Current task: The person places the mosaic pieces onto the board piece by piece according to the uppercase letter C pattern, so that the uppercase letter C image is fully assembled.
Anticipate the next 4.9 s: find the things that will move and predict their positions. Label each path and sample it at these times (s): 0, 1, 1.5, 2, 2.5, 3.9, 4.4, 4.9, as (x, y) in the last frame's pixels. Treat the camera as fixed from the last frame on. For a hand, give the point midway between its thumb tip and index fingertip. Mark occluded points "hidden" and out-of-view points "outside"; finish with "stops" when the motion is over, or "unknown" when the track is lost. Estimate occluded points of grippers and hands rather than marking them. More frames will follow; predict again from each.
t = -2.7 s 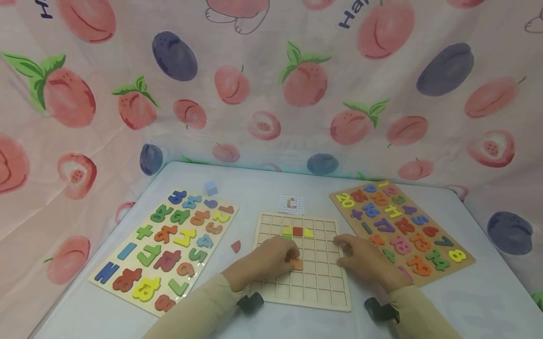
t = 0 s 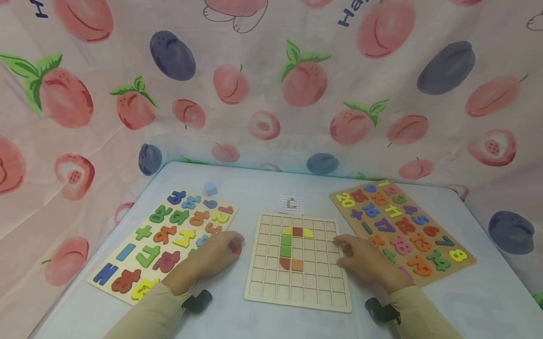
red quarter-circle tile: (238, 250) (240, 249) (240, 249) (252, 248) (267, 249) (307, 263) stops
left hand: (245, 248) (245, 248) (243, 248) (253, 246) (268, 247) (310, 261) stops

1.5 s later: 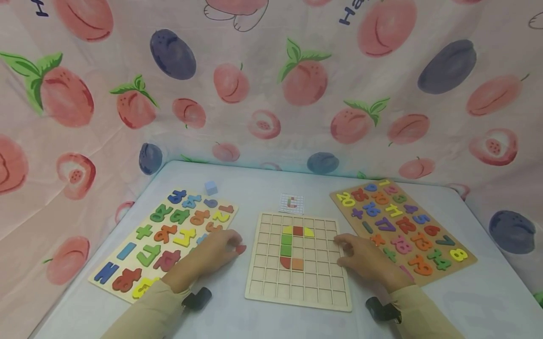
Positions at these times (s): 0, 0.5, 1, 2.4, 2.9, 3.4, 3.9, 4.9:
red quarter-circle tile: (241, 249) (252, 248) (268, 248) (308, 262) (308, 263) (310, 264) (311, 265) hidden
left hand: (244, 247) (254, 245) (268, 247) (310, 260) stops

